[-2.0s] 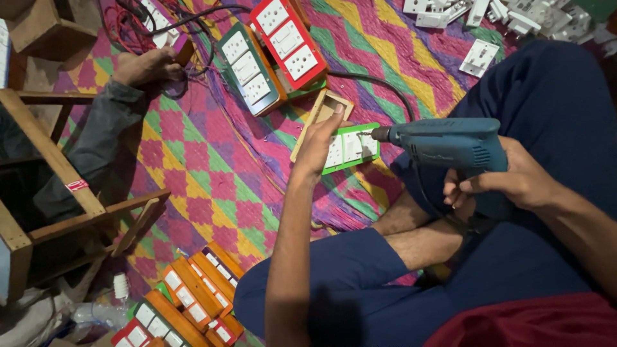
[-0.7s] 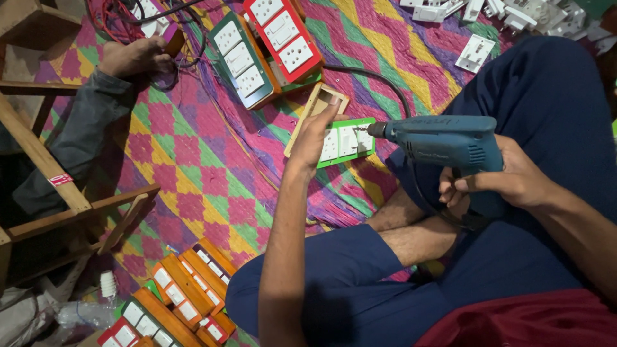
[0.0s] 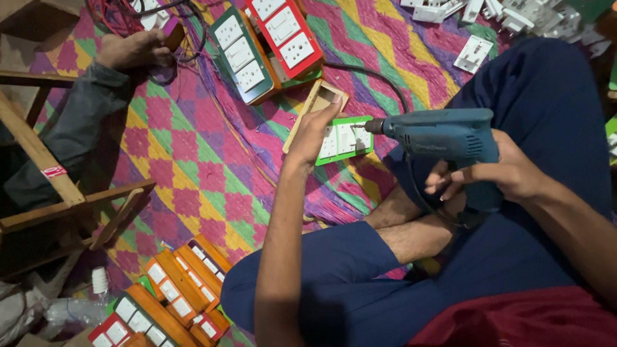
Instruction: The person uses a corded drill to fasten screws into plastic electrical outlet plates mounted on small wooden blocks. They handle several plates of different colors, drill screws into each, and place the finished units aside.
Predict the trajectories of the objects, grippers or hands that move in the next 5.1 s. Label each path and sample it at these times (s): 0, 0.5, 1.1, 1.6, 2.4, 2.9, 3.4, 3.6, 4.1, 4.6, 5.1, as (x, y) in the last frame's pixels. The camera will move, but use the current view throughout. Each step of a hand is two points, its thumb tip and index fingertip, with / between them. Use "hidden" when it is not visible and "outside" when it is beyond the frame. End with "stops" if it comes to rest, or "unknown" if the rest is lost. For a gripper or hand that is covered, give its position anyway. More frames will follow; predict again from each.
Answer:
blue corded drill: (445, 141) (447, 118) (443, 126) (450, 143) (444, 146) (445, 144) (443, 153) (443, 154) (447, 143) (470, 136) (465, 134)
left hand: (336, 101)/(348, 118) (331, 96)/(345, 117) (327, 106)/(347, 110) (334, 104)/(348, 118) (328, 104)/(345, 118) (327, 103)/(346, 120) (322, 100)/(343, 115) (323, 101)/(343, 115) (326, 99)/(349, 120) (331, 108)/(362, 114) (321, 106)/(349, 116)
right hand: (462, 173)/(436, 150) (458, 138)/(432, 132) (456, 158)/(437, 147) (476, 177)/(447, 154) (468, 179)/(443, 160) (466, 179)/(444, 161) (461, 191)/(442, 172) (461, 189)/(441, 168) (461, 173)/(439, 160) (486, 170)/(461, 150) (482, 169)/(456, 147)

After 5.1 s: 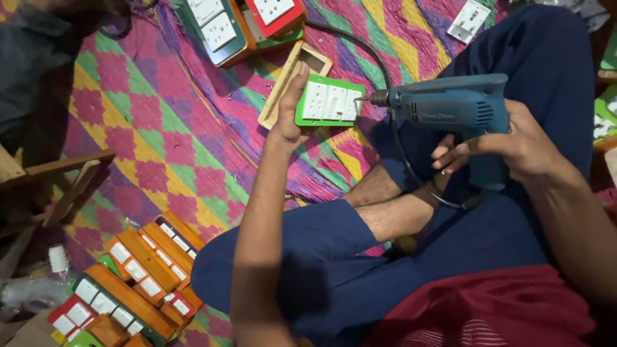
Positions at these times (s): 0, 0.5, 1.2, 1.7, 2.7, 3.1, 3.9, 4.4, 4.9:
blue corded drill: (455, 108) (456, 105) (454, 94) (460, 100) (450, 123) (448, 130) (488, 116) (449, 117) (424, 48)
light green outlet plate with two sockets and a switch: (333, 102) (333, 100) (330, 101) (331, 100) (330, 102) (331, 103) (313, 112) (330, 100) (274, 64)
left hand: (301, 70)/(332, 84) (298, 67)/(335, 82) (291, 70)/(339, 83) (291, 68)/(339, 79) (287, 73)/(342, 84) (289, 72)/(343, 82) (267, 86)/(306, 86) (299, 69)/(316, 81) (217, 50)/(247, 62)
right hand: (469, 146)/(443, 122) (471, 143)/(446, 122) (461, 125)/(447, 109) (475, 135)/(449, 114) (472, 159)/(443, 136) (465, 167)/(440, 143) (440, 156)/(422, 136) (462, 148)/(437, 133) (435, 65)/(396, 60)

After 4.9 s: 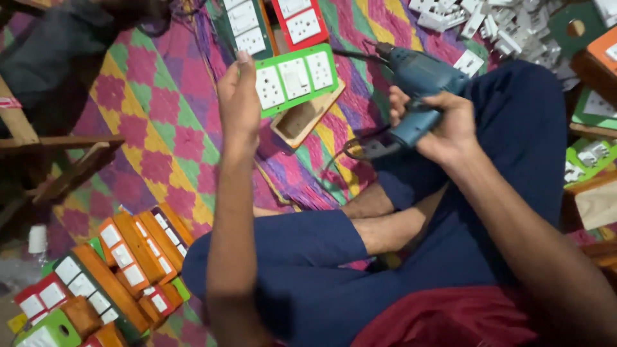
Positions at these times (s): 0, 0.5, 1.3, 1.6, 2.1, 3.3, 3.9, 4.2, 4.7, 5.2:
light green outlet plate with two sockets and a switch: (293, 78) (303, 77) (375, 96) (386, 99) (387, 111) (383, 118) (364, 117) (306, 93) (308, 98) (307, 102)
left hand: (246, 58)/(269, 74) (240, 68)/(294, 55) (335, 114)/(359, 114) (347, 122)/(371, 120) (356, 128)/(370, 134) (336, 130)/(364, 132) (311, 119)/(342, 120) (263, 83)/(277, 100) (304, 109)/(276, 107) (317, 120)/(282, 106)
right hand: (432, 100)/(399, 93) (405, 118)/(408, 118) (352, 146)/(373, 129) (377, 124)/(395, 109) (381, 126)/(387, 121) (400, 108)/(421, 105) (392, 101)/(403, 91) (355, 69)/(349, 83) (336, 73)/(342, 77) (334, 79)/(348, 82)

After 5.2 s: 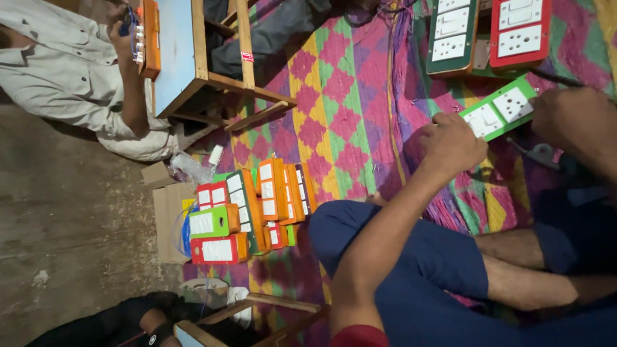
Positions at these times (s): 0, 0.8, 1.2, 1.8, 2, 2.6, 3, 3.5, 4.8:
light green outlet plate with two sockets and a switch: (485, 120) (484, 122) (383, 118) (257, 188) (255, 187) (250, 185) (251, 184) (254, 197) (254, 197)
hollow wooden block: hidden hidden (398, 127) (274, 189) (272, 188) (264, 183) (262, 180) (267, 195) (267, 195)
left hand: (484, 141)/(448, 115) (489, 145)/(469, 110) (395, 134)/(370, 120) (275, 184)/(246, 186) (273, 184)/(249, 190) (266, 183)/(242, 187) (270, 183)/(244, 184) (404, 86)/(379, 78) (434, 154)/(418, 155)
right hand: (528, 103)/(545, 111) (513, 105)/(519, 105) (498, 94)/(509, 112) (489, 101)/(498, 111) (492, 102)/(498, 111) (502, 105)/(513, 105) (504, 113)/(517, 107) (567, 149)/(586, 131) outside

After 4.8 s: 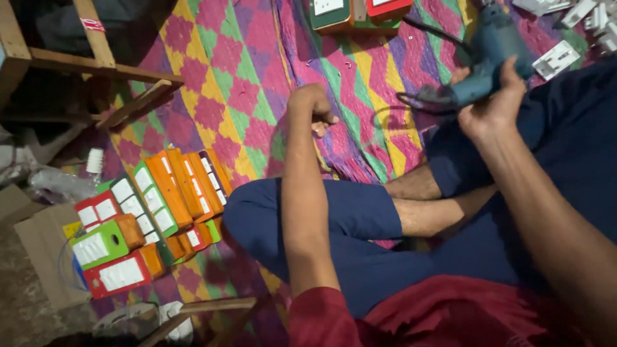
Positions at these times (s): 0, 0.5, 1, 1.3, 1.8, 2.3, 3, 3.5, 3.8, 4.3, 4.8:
blue corded drill: (499, 48) (519, 43) outside outside outside (582, 49) (590, 51) (521, 91) (510, 111) stops
red outlet plate with two sockets and a switch: (388, 4) (388, 4) outside (393, 18) (377, 81) (354, 81) (391, 71) (384, 83) (389, 82) stops
hollow wooden block: (389, 17) outside outside outside (392, 24) (378, 76) (402, 36) stops
left hand: (339, 117)/(324, 120) (382, 19)/(352, 35) outside (401, 52)/outside (380, 107)/(366, 59) (349, 105)/(340, 67) (410, 87)/(397, 62) (389, 72)/(383, 53) (390, 78)/(391, 55) (391, 79)/(391, 57) (391, 79)/(391, 60)
right hand: (520, 48)/(482, 54) (529, 56)/(517, 55) outside outside outside (578, 57)/(571, 48) (581, 62)/(576, 45) (514, 136)/(498, 104) (493, 156)/(490, 116) (493, 155)/(495, 112) (486, 152)/(500, 109)

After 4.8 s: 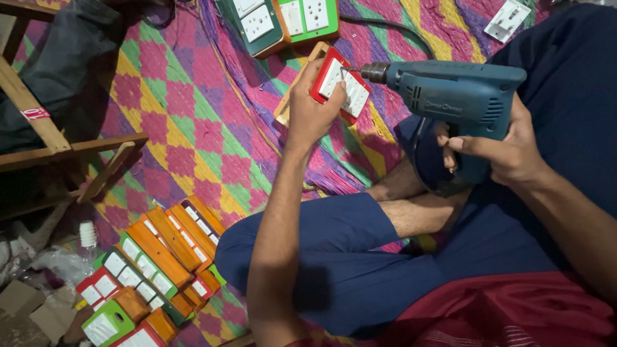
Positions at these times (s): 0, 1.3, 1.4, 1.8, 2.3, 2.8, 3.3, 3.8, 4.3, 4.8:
blue corded drill: (459, 97) (429, 127) (429, 126) (414, 144) (416, 145) (447, 112) (445, 116) (440, 117) (443, 118) (447, 132)
red outlet plate with two sockets and a switch: (342, 85) (341, 87) (340, 87) (343, 86) (344, 82) (345, 96) (345, 100) stops
left hand: (341, 84)/(336, 65) (331, 99)/(312, 72) (330, 99)/(312, 75) (323, 99)/(313, 77) (331, 96)/(315, 71) (333, 106)/(313, 77) (334, 108)/(339, 69) (336, 110)/(342, 72) (339, 111)/(342, 78) (337, 111)/(336, 89)
right hand: (453, 139)/(455, 93) (434, 169)/(435, 111) (433, 168)/(435, 111) (421, 181)/(426, 120) (422, 181)/(430, 121) (443, 152)/(445, 106) (445, 155)/(446, 109) (440, 155)/(441, 112) (445, 155)/(448, 113) (447, 172)/(446, 128)

